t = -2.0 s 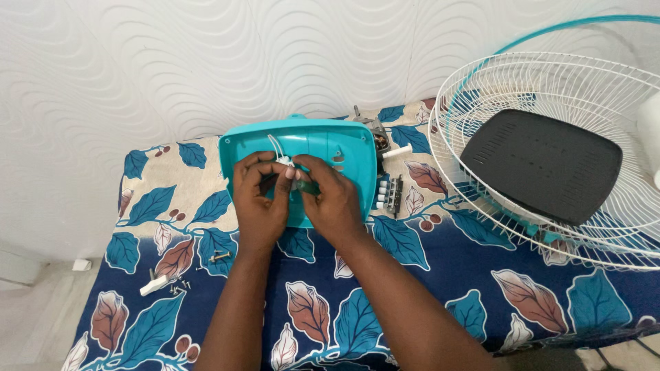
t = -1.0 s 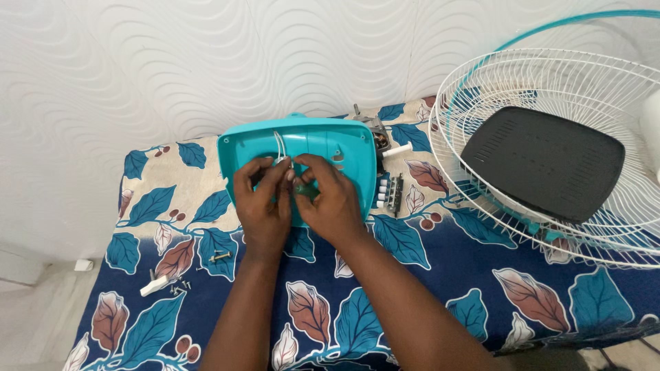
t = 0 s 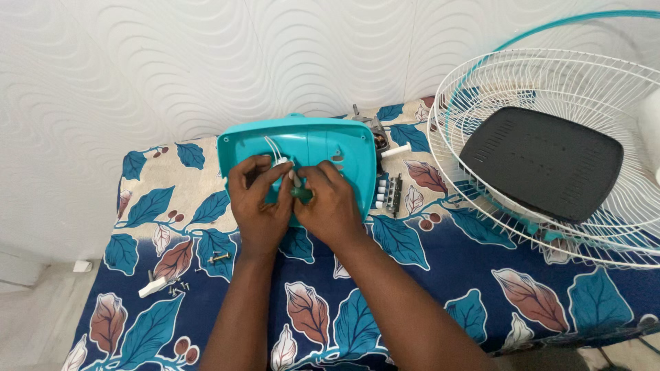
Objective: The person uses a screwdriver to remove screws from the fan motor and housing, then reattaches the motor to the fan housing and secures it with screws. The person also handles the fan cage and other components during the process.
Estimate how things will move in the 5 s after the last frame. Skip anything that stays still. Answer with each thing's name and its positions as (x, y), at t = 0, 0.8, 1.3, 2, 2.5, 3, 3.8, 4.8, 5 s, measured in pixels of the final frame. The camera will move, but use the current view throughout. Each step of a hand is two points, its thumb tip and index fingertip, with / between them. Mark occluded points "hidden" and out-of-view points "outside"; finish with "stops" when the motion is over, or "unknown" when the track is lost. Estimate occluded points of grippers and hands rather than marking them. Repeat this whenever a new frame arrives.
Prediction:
green-handled screwdriver: (300, 191) (300, 191) (300, 190) (300, 171) (280, 178) (241, 188) (246, 191) (255, 194) (257, 196)
left hand: (291, 177)/(287, 165) (291, 175)/(283, 168) (289, 173)/(282, 161) (281, 173)/(258, 159) (282, 187)/(265, 169) (233, 189)/(216, 187) (241, 199)/(216, 197) (258, 201)/(226, 206) (260, 204)/(229, 207)
right hand: (296, 190)/(298, 172) (299, 188)/(299, 175) (299, 187)/(299, 174) (307, 184)/(302, 168) (297, 187)/(288, 163) (283, 192)/(294, 171) stops

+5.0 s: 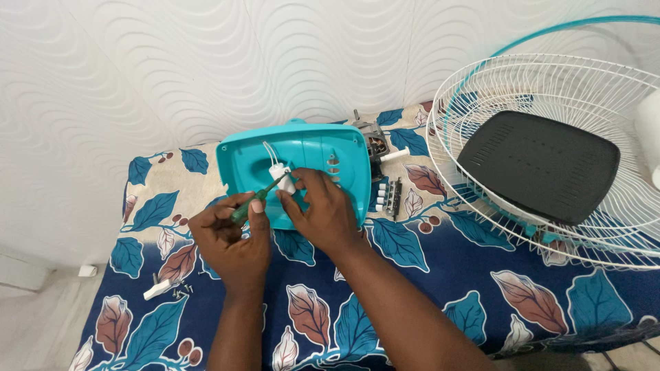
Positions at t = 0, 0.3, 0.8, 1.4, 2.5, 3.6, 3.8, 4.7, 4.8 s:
green-handled screwdriver: (256, 200) (273, 206) (305, 205) (314, 203) (319, 198) (317, 204) (316, 203) (286, 214) (288, 212)
white cylindrical capacitor with wires: (284, 179) (284, 177) (281, 178) (279, 174) (284, 173) (283, 176) (280, 176) (270, 174) (266, 173)
left hand: (259, 208)/(228, 211) (281, 214)/(253, 216) (269, 190)/(254, 181) (282, 181)/(275, 178) (285, 177)/(279, 168) (292, 181)/(272, 171) (294, 181)/(265, 167) (282, 181)/(263, 164) (274, 181)/(258, 162)
right hand: (279, 194)/(294, 173) (281, 196)/(290, 173) (288, 190)/(293, 185) (294, 184)/(303, 183) (296, 184)/(307, 178) (298, 185)/(307, 178) (298, 184)/(305, 175) (277, 203)/(278, 189) (278, 204)/(278, 189)

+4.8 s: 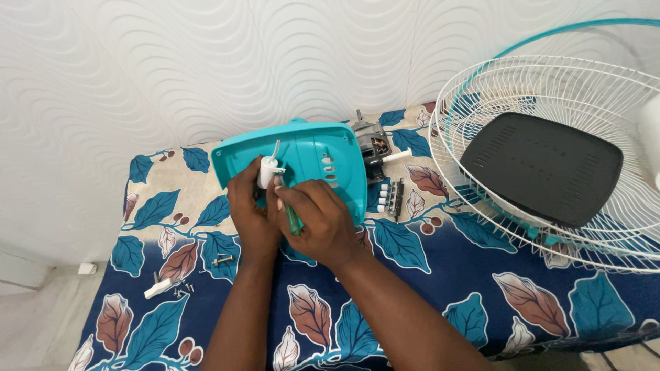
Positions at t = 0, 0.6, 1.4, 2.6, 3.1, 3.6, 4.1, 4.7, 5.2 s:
green-handled screwdriver: (291, 212) (290, 214) (283, 219) (268, 213) (288, 205) (291, 211) (276, 194) (258, 210) (263, 222)
white cylindrical capacitor with wires: (268, 173) (274, 179) (275, 178) (276, 172) (277, 179) (284, 174) (281, 185) stops
left hand: (276, 181)/(260, 162) (291, 183)/(266, 167) (289, 187)/(266, 166) (285, 185)/(265, 163) (288, 184)/(264, 162) (269, 192)/(270, 195) (274, 208)/(275, 216) (256, 223)/(251, 219) (253, 238)/(261, 231)
right hand: (280, 204)/(281, 189) (278, 204)/(285, 195) (281, 215)/(273, 193) (271, 200)/(272, 180) (281, 190)/(292, 181) (297, 198)/(289, 178) (304, 188)/(296, 166) (345, 154)/(349, 152) (351, 154)/(347, 154)

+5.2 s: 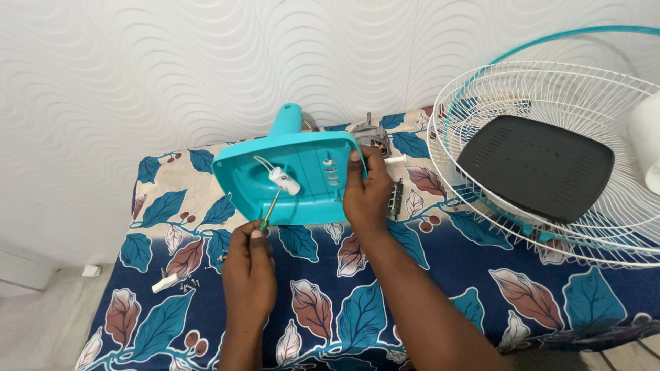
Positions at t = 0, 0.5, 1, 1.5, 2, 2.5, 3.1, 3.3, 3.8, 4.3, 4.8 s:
green-handled screwdriver: (267, 218) (273, 213) (277, 210) (274, 217) (276, 215) (273, 212) (275, 207) (276, 199) (277, 216) (279, 201) (281, 194)
left hand: (257, 233)/(265, 227) (268, 224)/(287, 228) (269, 217)/(292, 227) (264, 210)/(293, 220) (265, 206)/(285, 218) (282, 209)/(274, 216) (266, 205)/(282, 213) (272, 204)/(282, 212) (271, 204)/(284, 215) (272, 202)/(289, 206) (282, 204)/(276, 208)

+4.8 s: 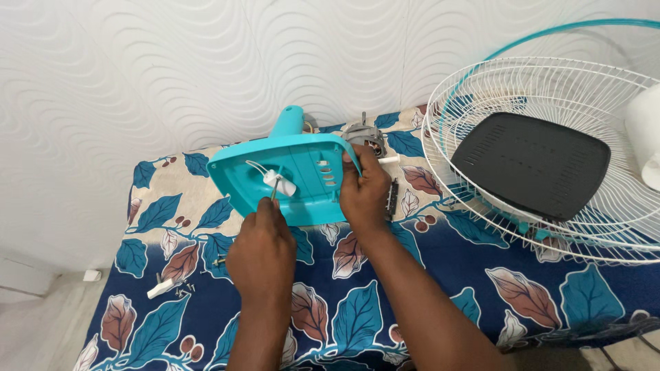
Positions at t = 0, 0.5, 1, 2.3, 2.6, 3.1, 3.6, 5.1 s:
green-handled screwdriver: (273, 196) (274, 218) (277, 209) (279, 208) (280, 193) (282, 190) (284, 203) (286, 197)
left hand: (274, 206)/(269, 210) (268, 207)/(282, 210) (271, 199)/(288, 203) (273, 197)/(291, 201) (277, 192)/(286, 207) (281, 193)/(295, 207) (279, 197)/(284, 205) (283, 199)/(281, 202)

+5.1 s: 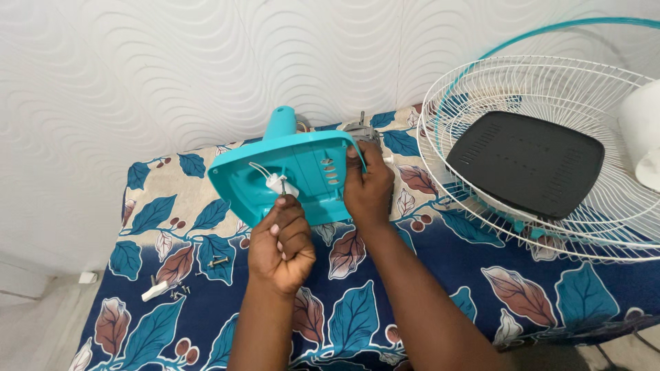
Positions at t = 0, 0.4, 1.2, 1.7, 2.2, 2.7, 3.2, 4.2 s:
green-handled screwdriver: (283, 198) (279, 192) (284, 206) (290, 212) (291, 221) (282, 198) (285, 189) (283, 194)
left hand: (279, 199)/(277, 203) (275, 189)/(290, 209) (275, 192)/(288, 203) (281, 193)/(289, 198) (280, 192)/(284, 197) (275, 187)/(289, 202) (285, 190)/(281, 205) (281, 192)/(296, 204)

